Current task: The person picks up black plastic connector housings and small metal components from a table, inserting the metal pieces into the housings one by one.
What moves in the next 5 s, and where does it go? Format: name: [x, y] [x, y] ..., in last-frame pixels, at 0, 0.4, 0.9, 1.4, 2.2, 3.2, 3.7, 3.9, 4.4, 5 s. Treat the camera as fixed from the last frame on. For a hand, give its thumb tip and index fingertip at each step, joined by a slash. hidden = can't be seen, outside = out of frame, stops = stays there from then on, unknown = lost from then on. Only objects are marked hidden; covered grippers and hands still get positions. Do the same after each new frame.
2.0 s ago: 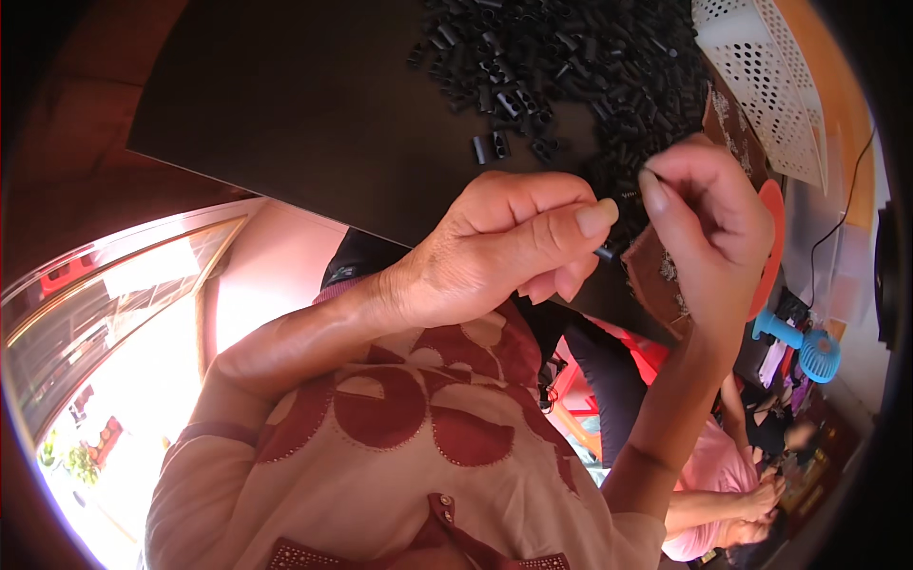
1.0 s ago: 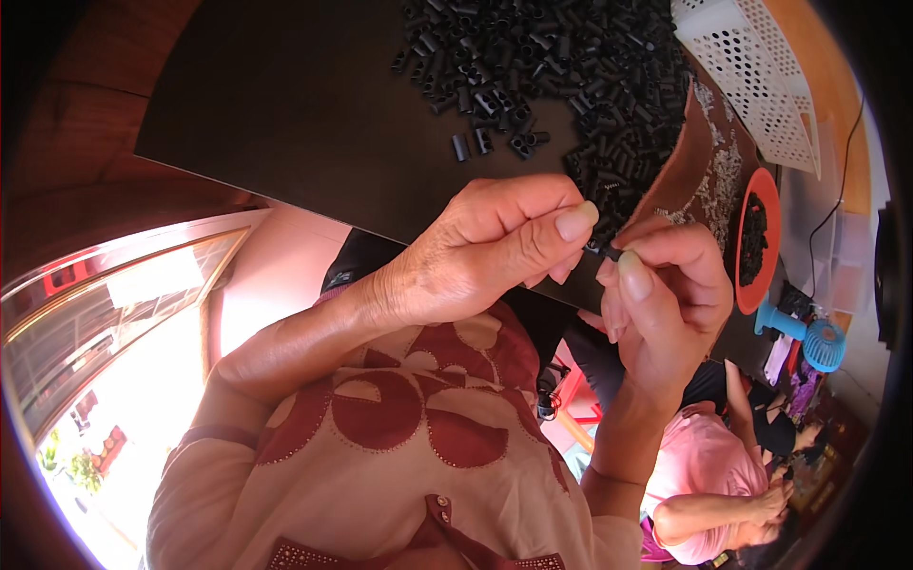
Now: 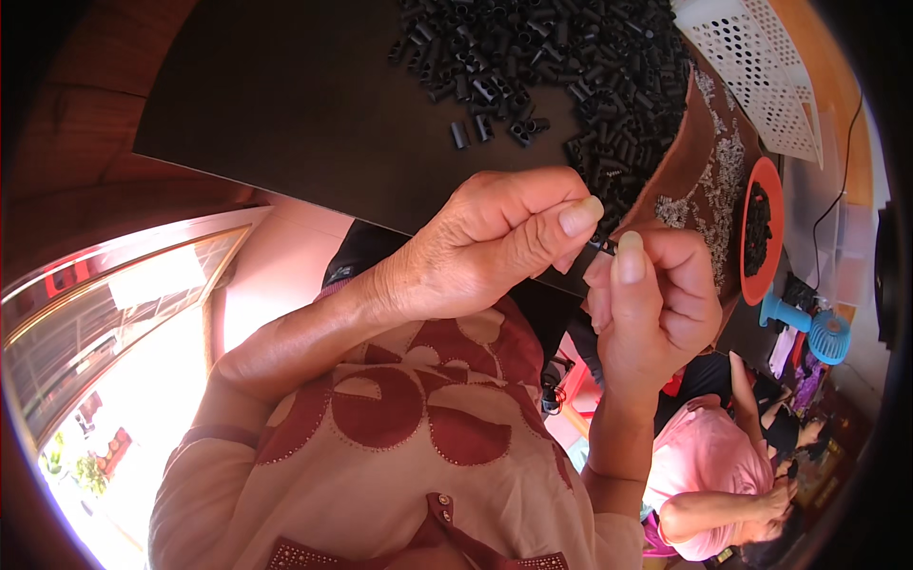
black plastic connector housing: [596, 242] [591, 245] [593, 244] [581, 249] [577, 268] [633, 264] hidden hidden hidden hidden
small black plastic insert: [612, 248] [608, 251] [603, 254] [586, 266] [573, 283] hidden hidden hidden hidden hidden
left hand: [585, 210]/[576, 249] [586, 210]/[573, 251] [588, 204]/[573, 252] [578, 204]/[566, 250] [589, 214]/[549, 264] [607, 234]/[548, 280] [592, 239]/[535, 290] [600, 252]/[539, 296] [600, 281]/[523, 282] [599, 287]/[520, 273]
right hand: [611, 251]/[627, 257] [599, 249]/[616, 250] [594, 265]/[618, 249] [575, 266]/[596, 261] [558, 280]/[597, 240] [607, 277]/[650, 274] [762, 241]/[774, 227] [733, 213]/[739, 191] [617, 107]/[608, 89] [588, 150]/[612, 150]

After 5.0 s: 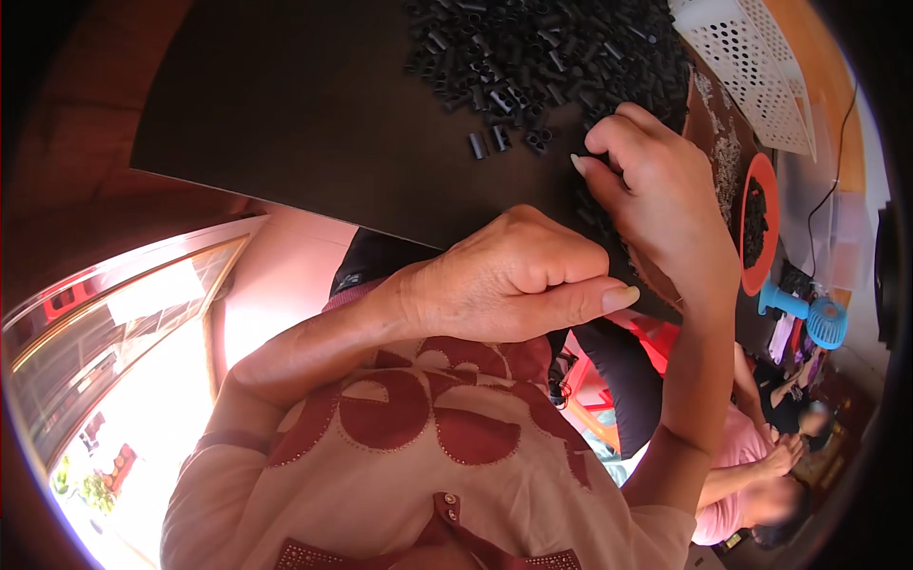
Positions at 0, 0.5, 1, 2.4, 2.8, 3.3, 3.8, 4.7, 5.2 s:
black plastic connector housing: hidden [628, 194] hidden [617, 242] [634, 264] [616, 237] [617, 239] [624, 242] [615, 226]
left hand: [615, 294]/[540, 285] [614, 269]/[585, 276] [611, 255]/[604, 264] [616, 249]/[598, 262] [629, 272]/[617, 274] [610, 213]/[590, 262] [597, 214]/[593, 255] [614, 212]/[596, 262] [599, 196]/[600, 239]
right hand: [597, 160]/[619, 159] [630, 201]/[640, 182] [616, 256]/[622, 224] [716, 213]/[717, 203] [712, 213]/[713, 202] [638, 245]/[636, 226] [646, 232]/[627, 193] [596, 97]/[608, 96] [619, 135]/[634, 129]

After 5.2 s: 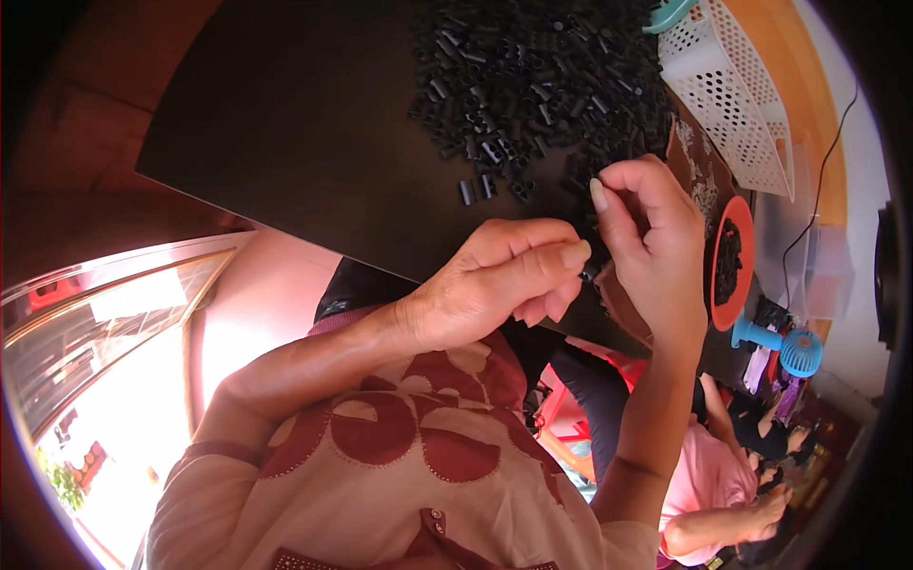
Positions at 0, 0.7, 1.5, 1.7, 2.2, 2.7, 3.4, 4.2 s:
black plastic connector housing: [588, 272] [581, 267] [592, 295] [590, 295] [585, 302] [578, 302] [573, 318] [586, 324]
small black plastic insert: hidden [607, 277] [603, 304] [600, 303] [591, 310] [582, 310] [583, 327] hidden
left hand: [574, 246]/[574, 283] [567, 232]/[563, 279] [585, 256]/[572, 298] [587, 256]/[572, 303] [589, 262]/[571, 307] [585, 264]/[565, 308] [579, 281]/[555, 319] [611, 283]/[585, 326]
right hand: [598, 187]/[612, 182] [612, 286]/[625, 272] [604, 309]/[619, 313] [599, 309]/[613, 313] [580, 316]/[603, 318] [570, 316]/[595, 310] [557, 325]/[591, 319] [564, 322]/[595, 281]

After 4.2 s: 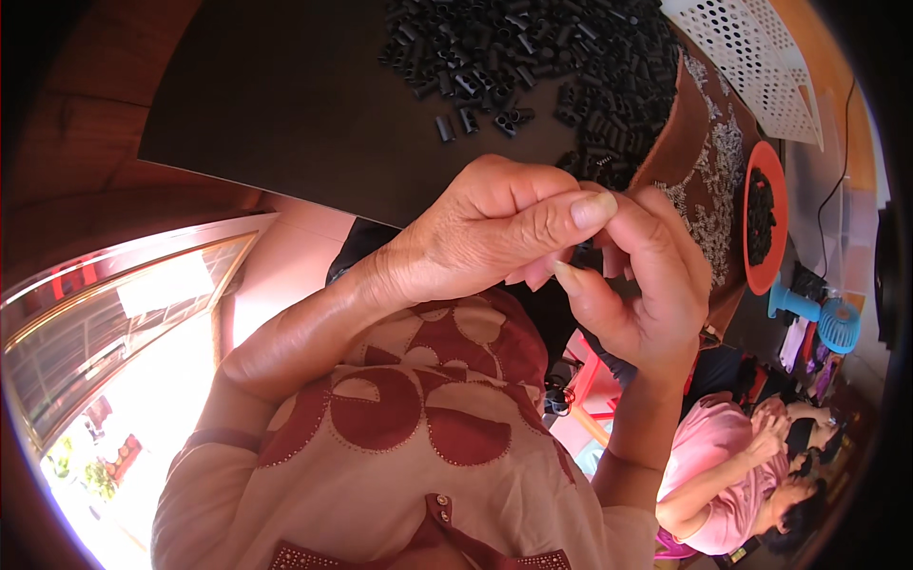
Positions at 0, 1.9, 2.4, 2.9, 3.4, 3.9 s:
left hand: [606, 195]/[587, 260] [613, 217]/[555, 271] [609, 234]/[553, 269] [606, 246]/[530, 263] [599, 260]/[530, 273] [603, 260]/[524, 265]
right hand: [560, 254]/[591, 201] outside unknown

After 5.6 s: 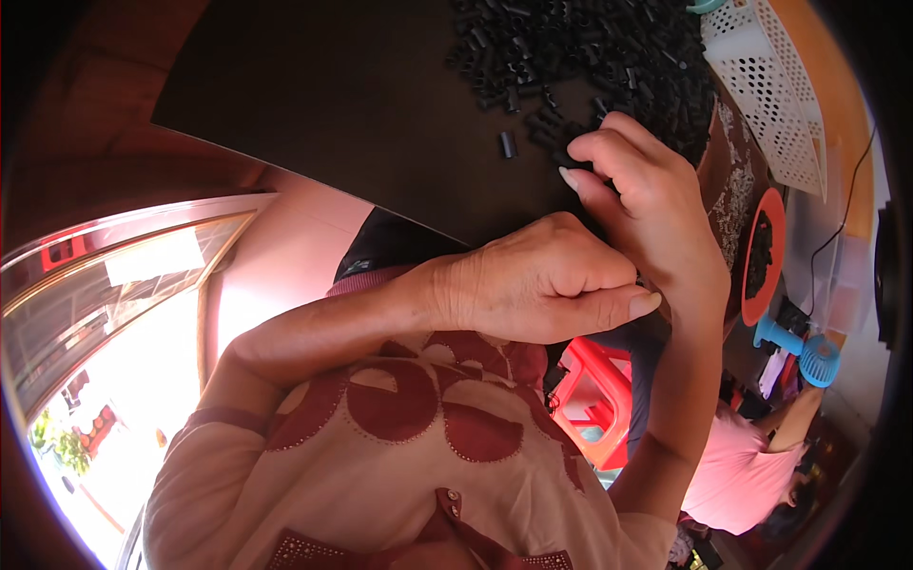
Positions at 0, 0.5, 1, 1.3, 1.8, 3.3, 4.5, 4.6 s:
black plastic connector housing: hidden [660, 226] [644, 272] [640, 260] [631, 277] hidden [631, 281] [631, 282]
left hand: [638, 305]/[572, 299] [646, 276]/[613, 281] [647, 246]/[612, 279] [631, 236]/[624, 263] [622, 257]/[621, 275] unknown
right hand: [588, 176]/[594, 157] [660, 236]/[678, 224] [646, 275]/[670, 269] [689, 268]/[701, 256] [716, 242]/[720, 228] [723, 249]/[725, 239] [724, 254]/[728, 251] [722, 259]/[726, 254]

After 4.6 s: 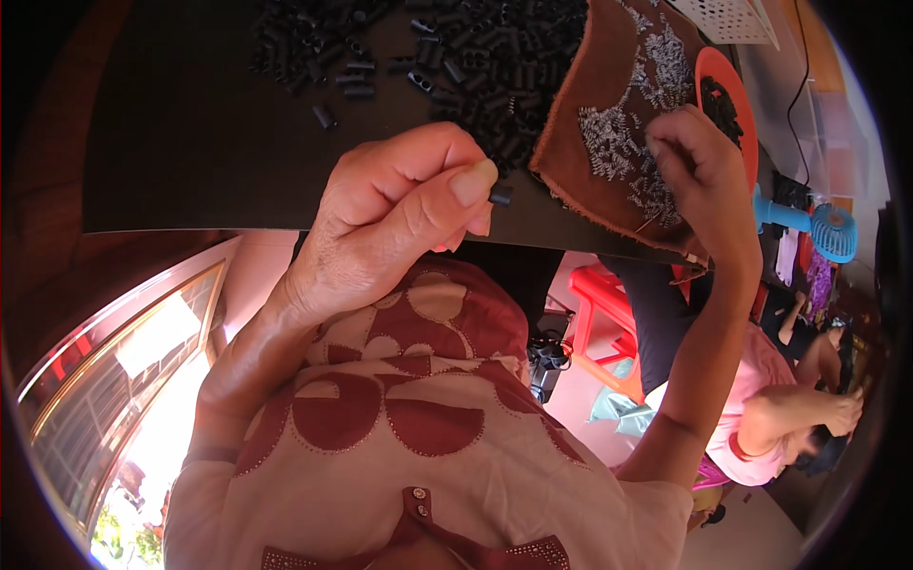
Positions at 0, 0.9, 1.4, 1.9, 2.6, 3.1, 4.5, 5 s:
black plastic connector housing: [499, 197] [494, 196] [499, 194] [502, 195] [497, 180] [475, 147] [486, 151] [492, 156]
left hand: [471, 168]/[480, 202] [462, 171]/[478, 200] [465, 166]/[480, 201] [472, 166]/[482, 201] [466, 150]/[481, 191] [436, 111]/[472, 156] [455, 103]/[488, 159] [469, 110]/[484, 172]
right hand: [664, 136]/[667, 129] [655, 130]/[650, 113] [672, 119]/[663, 102] [655, 106]/[653, 92] [652, 98]/[651, 90] [504, 160]/[490, 129] [526, 50]/[518, 33] outside

